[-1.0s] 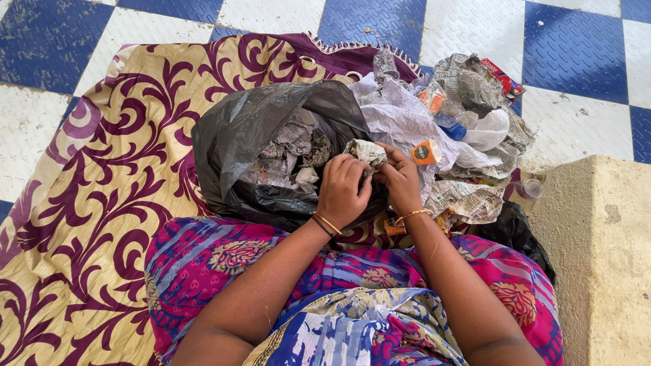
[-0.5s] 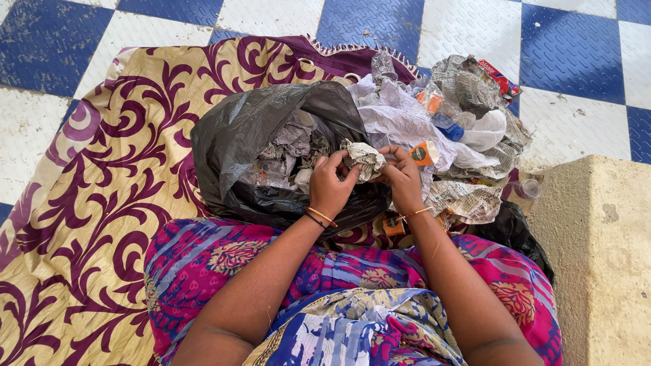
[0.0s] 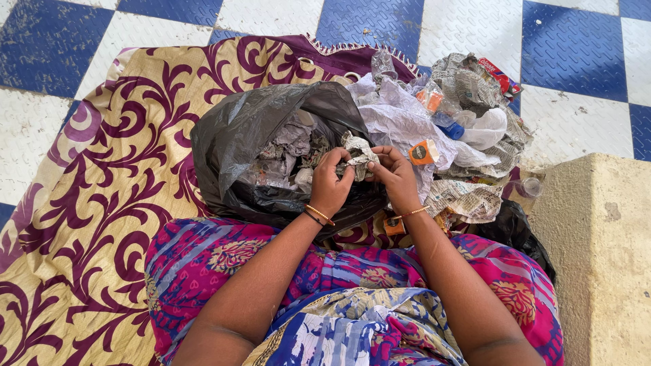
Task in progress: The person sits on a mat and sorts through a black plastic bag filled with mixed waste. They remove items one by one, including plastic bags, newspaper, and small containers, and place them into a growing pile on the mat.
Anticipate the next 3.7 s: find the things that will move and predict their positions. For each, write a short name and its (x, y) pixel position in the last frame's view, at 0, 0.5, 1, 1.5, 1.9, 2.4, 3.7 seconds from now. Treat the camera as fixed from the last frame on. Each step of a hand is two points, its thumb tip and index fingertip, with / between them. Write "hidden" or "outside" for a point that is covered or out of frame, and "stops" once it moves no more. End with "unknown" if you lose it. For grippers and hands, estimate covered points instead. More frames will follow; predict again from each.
crumpled newspaper sheet: (358, 157) (368, 153) (373, 152) (366, 157) (370, 154) (375, 152) (419, 157)
left hand: (350, 167)/(348, 160) (342, 152)/(340, 142) (324, 143)/(344, 135) (293, 148)/(297, 145) (363, 166)/(354, 157) (361, 170)/(354, 163) (312, 144)/(310, 137)
right hand: (370, 163)/(371, 151) (382, 155)/(386, 147) (388, 153)/(391, 146) (383, 157)/(387, 149) (384, 157)/(387, 156) (402, 148)/(395, 145) (517, 127)/(506, 138)

